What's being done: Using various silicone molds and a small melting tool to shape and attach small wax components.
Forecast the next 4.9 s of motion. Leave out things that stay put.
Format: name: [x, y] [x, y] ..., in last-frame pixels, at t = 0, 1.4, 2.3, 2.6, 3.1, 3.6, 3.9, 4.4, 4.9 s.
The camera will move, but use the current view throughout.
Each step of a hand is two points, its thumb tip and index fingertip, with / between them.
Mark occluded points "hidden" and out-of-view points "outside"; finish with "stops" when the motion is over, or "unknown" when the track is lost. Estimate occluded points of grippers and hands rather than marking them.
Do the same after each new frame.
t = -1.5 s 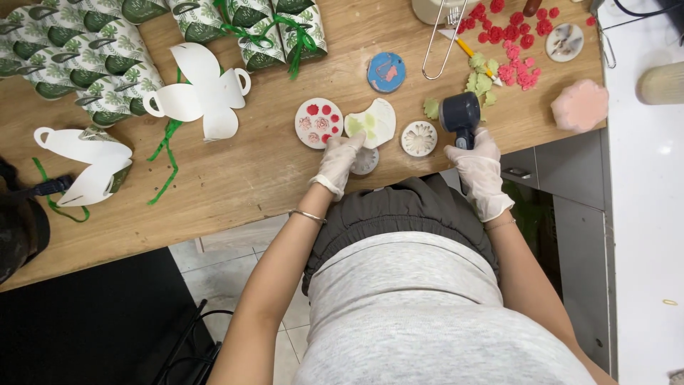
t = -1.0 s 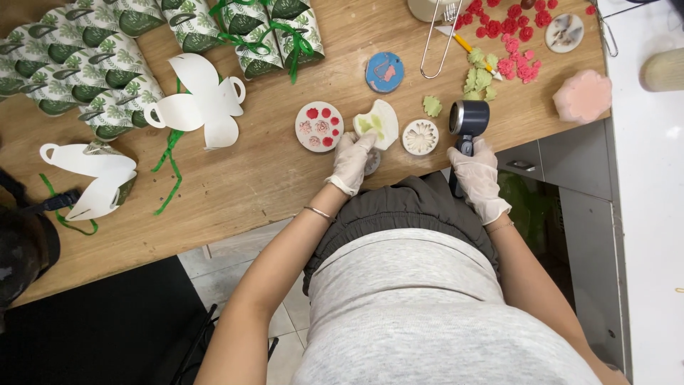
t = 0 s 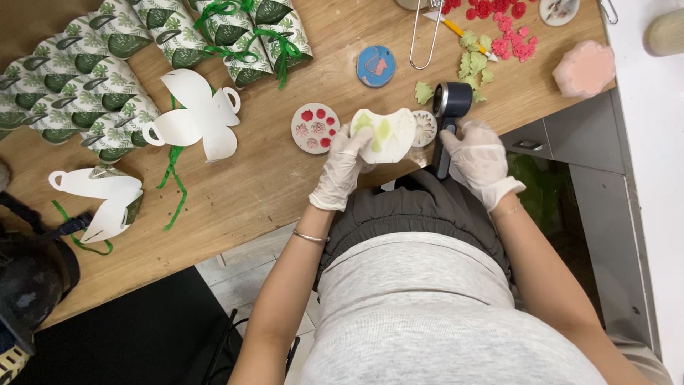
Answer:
white silicone leaf mold: [383, 135] [387, 137] [392, 134] [394, 133] [394, 132] [385, 130] [372, 133] [364, 128] [364, 128]
small green wax leaf: [384, 129] [395, 138] [395, 138] [398, 137] [398, 136] [414, 118] [422, 115] [419, 120] [420, 125]
left hand: [366, 131]/[369, 122] [396, 162]/[381, 120] [398, 162]/[384, 120] [400, 161]/[387, 118] [400, 161]/[387, 119] [388, 155]/[373, 120] [370, 152]/[360, 126] [397, 141]/[395, 127] [406, 136]/[412, 134]
right hand: [442, 133]/[457, 131] [398, 154]/[400, 124] [405, 141]/[402, 123] [410, 137]/[404, 121] [410, 136]/[404, 120] [422, 120]/[404, 115] [433, 117]/[410, 116] [434, 119]/[408, 119] [437, 120]/[415, 120]

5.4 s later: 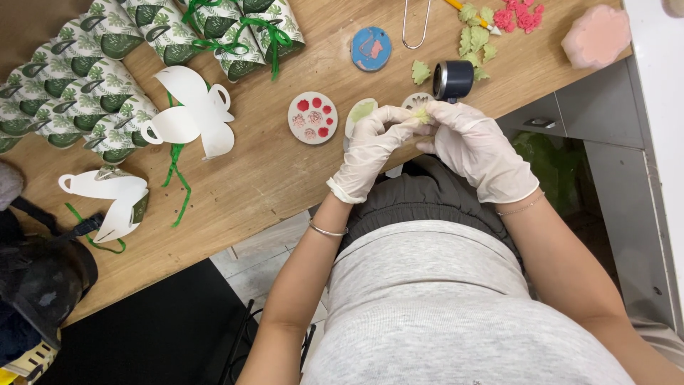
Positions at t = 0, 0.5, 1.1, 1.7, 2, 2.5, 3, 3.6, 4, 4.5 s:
dark blue handheld heat tool: [453, 81] [453, 81] [453, 81] [453, 81] [453, 81] [453, 81] [462, 82] [442, 104] [444, 97] [432, 110]
small green wax leaf: [421, 115] [419, 119] [423, 117] [420, 119] [418, 120] [409, 116] [403, 114] [403, 108] [401, 112] [393, 115]
left hand: [411, 126]/[415, 122] [416, 130]/[419, 127] [411, 130]/[416, 126] [405, 127]/[412, 125] [409, 129]/[411, 125] [400, 122]/[405, 123] [391, 121]/[395, 120] [390, 111]/[394, 112] [391, 118]/[397, 118] [387, 122]/[392, 118]
right hand: [438, 105]/[420, 105] [434, 111]/[421, 113] [437, 107]/[417, 109] [436, 110]/[418, 113] [436, 115]/[423, 117] [448, 110]/[457, 117] [453, 119]/[466, 104] [450, 138]/[455, 112] [442, 128]/[451, 109] [429, 138]/[440, 112]

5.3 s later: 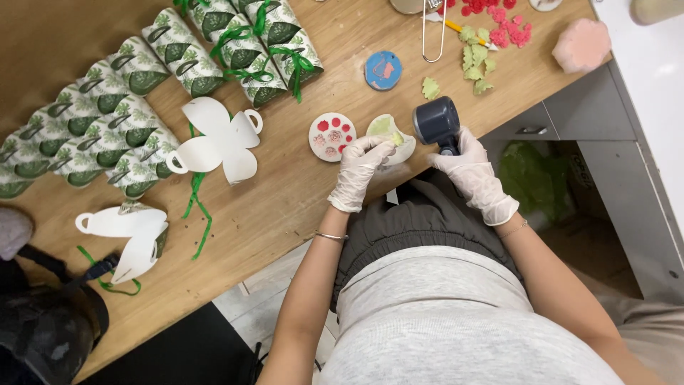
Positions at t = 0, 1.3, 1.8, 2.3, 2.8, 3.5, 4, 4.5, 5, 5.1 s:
dark blue handheld heat tool: [437, 122] [503, 96] [537, 71] [544, 74] [535, 76] [521, 77] [526, 68] [541, 63] stops
small green wax leaf: [397, 139] [447, 116] [467, 101] [471, 96] [469, 91] [459, 94] stops
left hand: [388, 145]/[393, 146] [443, 122]/[445, 96] [461, 105]/[464, 101] [477, 110]/[470, 80] [466, 101]/[467, 91] [452, 97]/[453, 95] [449, 90]/[451, 89] [451, 82]/[454, 83] [448, 88]/[449, 85] [444, 84]/[446, 82]
right hand: [430, 158]/[439, 139] [479, 129]/[478, 115] [501, 109]/[500, 105] [508, 110]/[507, 106] [508, 113]/[501, 111] [500, 107]/[497, 96] [507, 98]/[506, 87] [512, 98]/[510, 89] stops

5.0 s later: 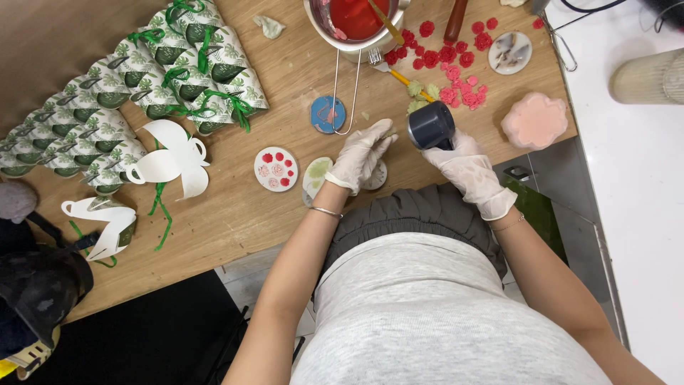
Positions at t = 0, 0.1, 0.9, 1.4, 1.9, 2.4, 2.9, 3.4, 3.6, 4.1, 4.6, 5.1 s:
small green wax leaf: [395, 131] [396, 131] [399, 132] [404, 131] [403, 134] [403, 136] [401, 136] [401, 137] [403, 136] [403, 137] [405, 134] [410, 133]
left hand: [381, 127]/[388, 123] [377, 123]/[385, 120] [382, 127]/[389, 125] [392, 133]/[398, 130] [392, 132]/[396, 134] [392, 133]/[396, 135] [390, 134]/[394, 135] [390, 133]/[395, 135] [390, 132]/[395, 133] [392, 133]/[396, 135] [393, 138]/[402, 136] [396, 142]/[403, 136]

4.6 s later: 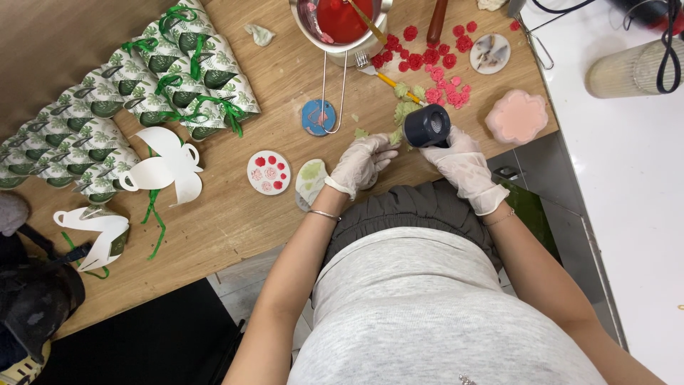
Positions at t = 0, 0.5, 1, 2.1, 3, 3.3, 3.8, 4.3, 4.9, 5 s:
white silicone leaf mold: [312, 181] [312, 181] [312, 181] [312, 181] [312, 181] [312, 181] [312, 181] [294, 176] [294, 183] [292, 184]
dark blue handheld heat tool: [427, 127] [432, 123] [433, 122] [439, 120] [449, 115] [446, 115] [439, 118] [375, 137] stops
small green wax leaf: [395, 136] [400, 134] [403, 134] [406, 133] [403, 111] [404, 113] [402, 95] stops
left hand: [384, 138]/[392, 136] [388, 141]/[394, 136] [392, 141]/[399, 136] [398, 140]/[400, 139] [407, 125]/[405, 122] [408, 130]/[401, 126] [326, 170]/[325, 163] [302, 181]/[278, 174] [295, 182]/[291, 175] [292, 186]/[294, 173]
right hand: [420, 146]/[431, 137] [423, 142]/[430, 132] [426, 142]/[434, 131] [432, 139]/[440, 124] [440, 134]/[449, 122] [440, 133]/[450, 120] [429, 138]/[438, 126] [373, 159]/[390, 125] [362, 159]/[378, 132] [363, 157]/[376, 135]

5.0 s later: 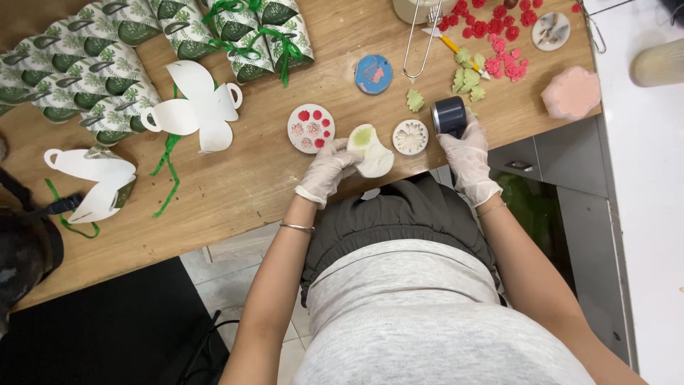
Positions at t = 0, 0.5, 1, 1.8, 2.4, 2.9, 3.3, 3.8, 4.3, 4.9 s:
white silicone leaf mold: [370, 151] [374, 163] [369, 169] [375, 168] [377, 164] [377, 160] [366, 161] [355, 157] [356, 154] [356, 164]
dark blue handheld heat tool: [450, 118] [431, 123] [399, 123] [410, 124] [408, 126] [412, 114] [378, 105] [362, 106] [362, 109] [366, 114]
left hand: [360, 154]/[357, 141] [364, 162]/[369, 153] [358, 165]/[361, 157] [363, 165]/[366, 158] [365, 164]/[371, 155] [360, 162]/[365, 151] [352, 161]/[356, 147] [339, 154]/[344, 139] [339, 152]/[341, 141] [340, 163]/[342, 154]
right hand: [439, 133]/[453, 112] [429, 142]/[447, 102] [402, 139]/[412, 105] [412, 142]/[422, 105] [411, 143]/[423, 105] [418, 134]/[432, 90] [387, 121]/[389, 80] [371, 121]/[367, 81] [377, 129]/[376, 80] [389, 125]/[380, 84]

